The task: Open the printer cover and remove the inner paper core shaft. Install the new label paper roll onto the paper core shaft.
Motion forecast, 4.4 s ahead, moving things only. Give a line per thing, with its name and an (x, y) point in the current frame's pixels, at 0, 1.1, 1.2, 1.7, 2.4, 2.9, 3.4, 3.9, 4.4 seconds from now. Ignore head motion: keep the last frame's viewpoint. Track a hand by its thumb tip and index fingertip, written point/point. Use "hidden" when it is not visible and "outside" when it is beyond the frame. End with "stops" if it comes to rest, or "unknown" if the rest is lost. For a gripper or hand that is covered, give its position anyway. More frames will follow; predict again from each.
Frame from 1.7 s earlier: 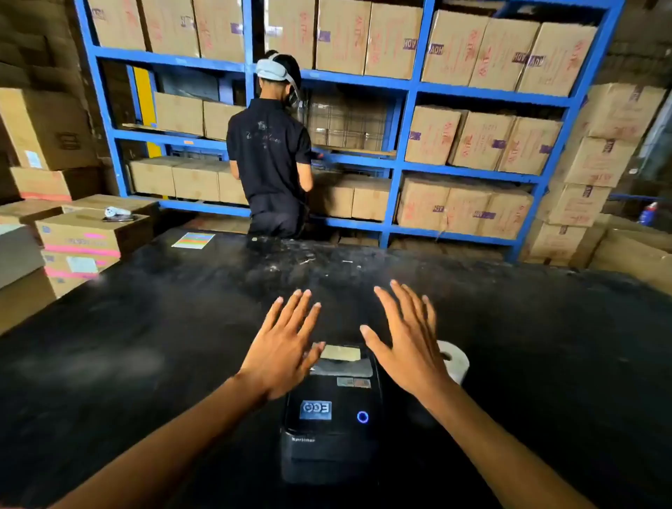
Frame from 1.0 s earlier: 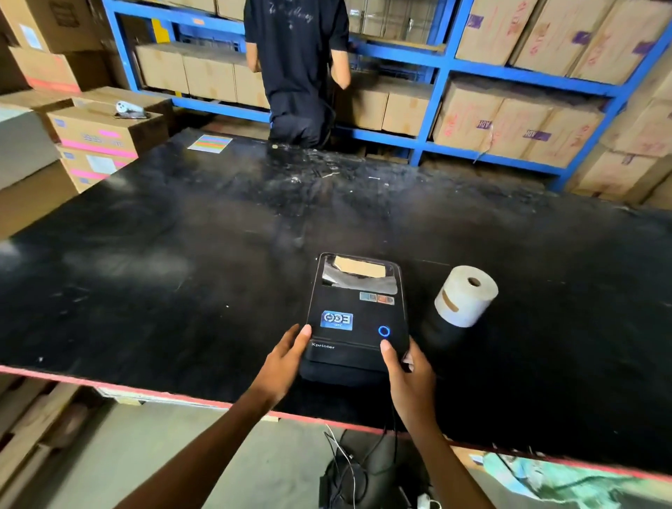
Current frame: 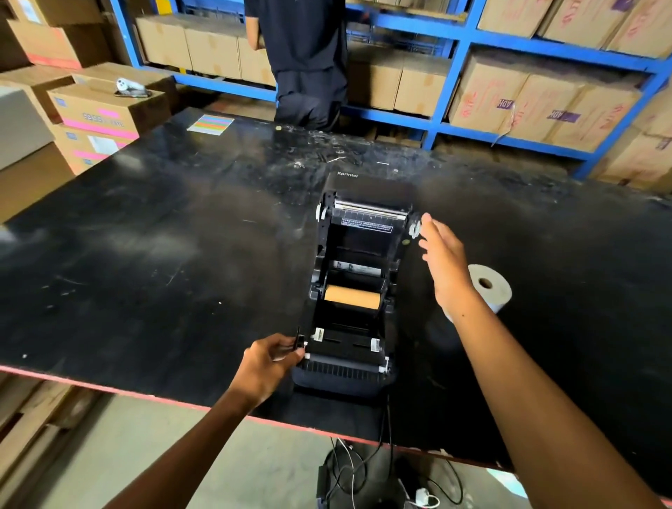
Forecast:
white label paper roll: (488, 291) (488, 291) (488, 291) (488, 291) (488, 291) (488, 291) (488, 291) (484, 292) (514, 304)
brown cardboard core tube: (352, 297) (377, 296) (410, 309) (531, 361) (491, 368) (475, 359) (469, 363) stops
black roll spindle shaft: (384, 302) (411, 301) (447, 317) (536, 362) (518, 371) (480, 383) stops
black spindle end guide: (320, 291) (343, 283) (375, 290) (459, 322) (462, 343) (462, 343) (462, 343) (462, 343) hidden
strip of brown tape: (457, 306) (457, 306) (457, 306) (457, 306) (457, 306) (457, 306) (457, 306) (464, 304) (516, 297)
left hand: (303, 356)/(302, 349) (344, 294)/(338, 271) (374, 304)/(373, 286) (458, 335)/(453, 320) (488, 373)/(478, 359) (473, 363)/(463, 351) (456, 318)/(454, 321) (444, 286)/(445, 304) (506, 289)/(500, 305)
right hand: (423, 218)/(416, 217) (406, 311)/(417, 284) (441, 320)/(452, 305) (562, 368)/(570, 360) (526, 366)/(523, 363) (508, 381)/(511, 376) (516, 345)/(528, 330) (474, 298)/(484, 285) (538, 304)/(533, 301)

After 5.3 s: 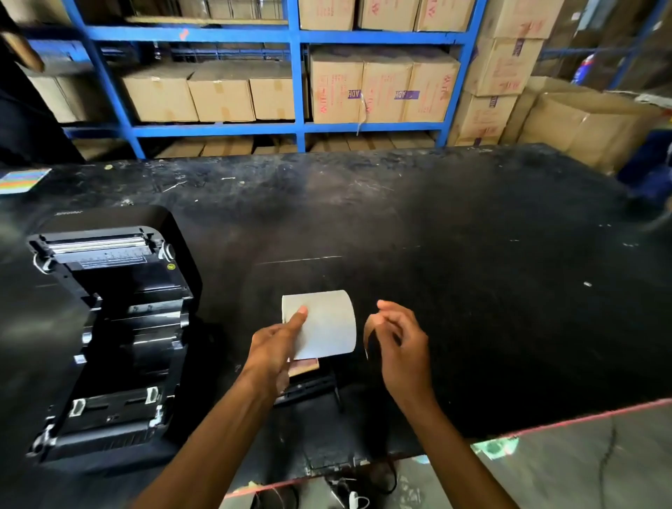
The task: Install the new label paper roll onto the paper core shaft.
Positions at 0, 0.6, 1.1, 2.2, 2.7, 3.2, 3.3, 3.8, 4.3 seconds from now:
white label paper roll: (319, 324) (296, 326) (257, 331) (281, 305) (303, 298) (343, 296) (343, 295) (333, 290) (323, 291)
black roll spindle shaft: (310, 386) (310, 386) (313, 391) (320, 293) (314, 289) (309, 285) (307, 284) (295, 281) (278, 282)
black spindle end guide: (285, 343) (285, 343) (285, 343) (285, 343) (285, 343) (285, 343) (278, 341) (272, 260) (278, 266)
strip of brown tape: (370, 332) (366, 405) stops
left hand: (309, 311)/(311, 330) (278, 314)/(284, 329) (233, 325)/(241, 332) (257, 297)/(264, 298) (281, 284)/(278, 284) (282, 353)/(276, 334) (280, 355)/(277, 336) (272, 282)/(277, 275) (272, 301)/(272, 271)
right hand: (374, 321)/(368, 323) (362, 392)/(371, 370) (335, 365)/(344, 365) (322, 291)/(320, 270) (312, 281)/(317, 267) (361, 278)/(354, 281) (360, 277)/(353, 279) (349, 272)/(345, 274) (341, 272)/(338, 274)

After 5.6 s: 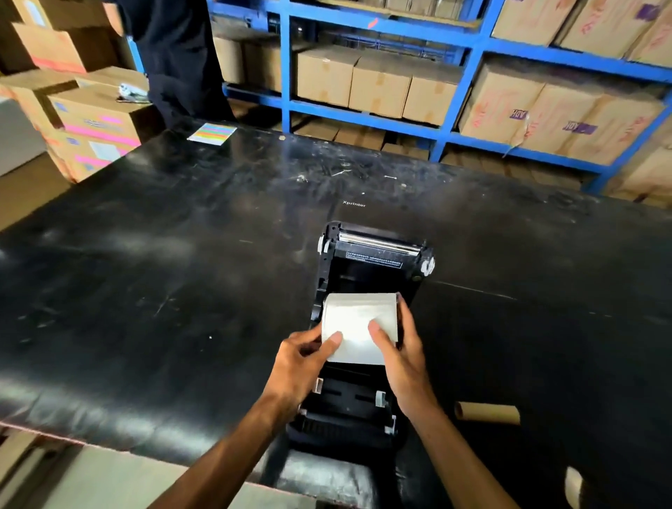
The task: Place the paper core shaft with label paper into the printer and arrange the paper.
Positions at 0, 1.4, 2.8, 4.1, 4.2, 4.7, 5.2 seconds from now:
white label paper roll: (360, 327) (355, 339) stops
left hand: (341, 335)/(345, 326) (332, 346)/(326, 328) (329, 364)/(322, 368) (320, 368)/(323, 374) stops
right hand: (369, 325)/(391, 293) (363, 346)/(387, 317) (372, 380)/(375, 388) (374, 384)/(372, 385) (376, 385)/(371, 391) (375, 377)/(371, 385) (377, 376)/(376, 382)

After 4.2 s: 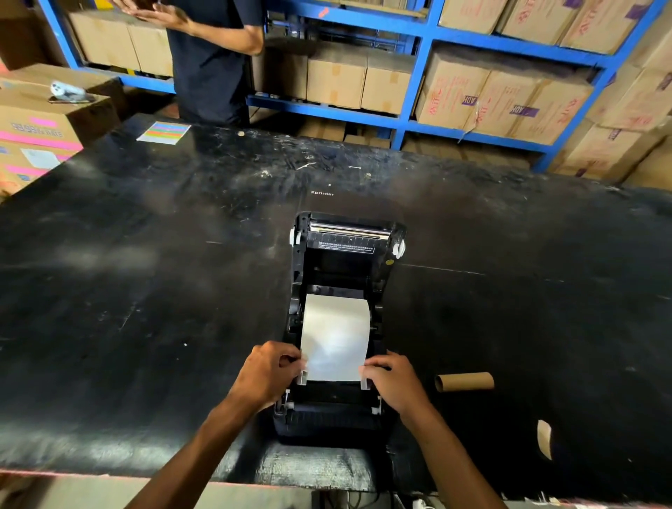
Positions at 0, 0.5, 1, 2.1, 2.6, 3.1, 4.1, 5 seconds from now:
white label paper roll: (336, 330) (336, 330) (335, 330) (336, 330) (337, 330) (336, 329) (341, 351) (340, 345)
left hand: (303, 359)/(305, 367) (300, 358)/(303, 363) (304, 359)/(304, 365) (301, 356)/(302, 368) (302, 358)/(302, 369) (300, 361)/(303, 370) (300, 476)/(315, 462) (263, 385)/(281, 402)
right hand: (360, 369)/(356, 376) (358, 362)/(355, 370) (360, 360)/(360, 366) (356, 365)/(355, 376) (354, 360)/(355, 371) (338, 430)/(340, 400) (355, 479)/(347, 473) (366, 243)/(374, 208)

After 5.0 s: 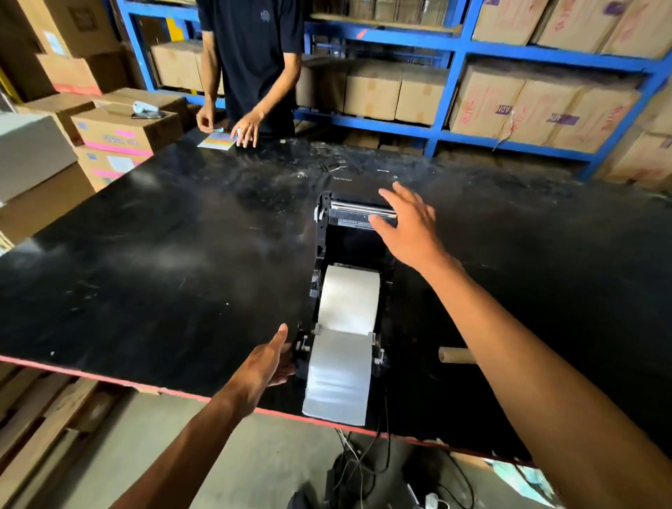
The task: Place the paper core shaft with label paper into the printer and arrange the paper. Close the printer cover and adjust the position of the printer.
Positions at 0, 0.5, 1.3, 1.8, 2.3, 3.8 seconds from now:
black label printer: (350, 296) (347, 301) (346, 316) stops
left hand: (286, 325)/(300, 347) (278, 323)/(298, 348) (301, 325)/(299, 341) (302, 334)/(309, 355) (299, 334)/(305, 352) (297, 332)/(304, 350)
right hand: (373, 214)/(382, 188) (379, 266)/(378, 258) (385, 344)/(395, 335) (385, 352)/(380, 352) stops

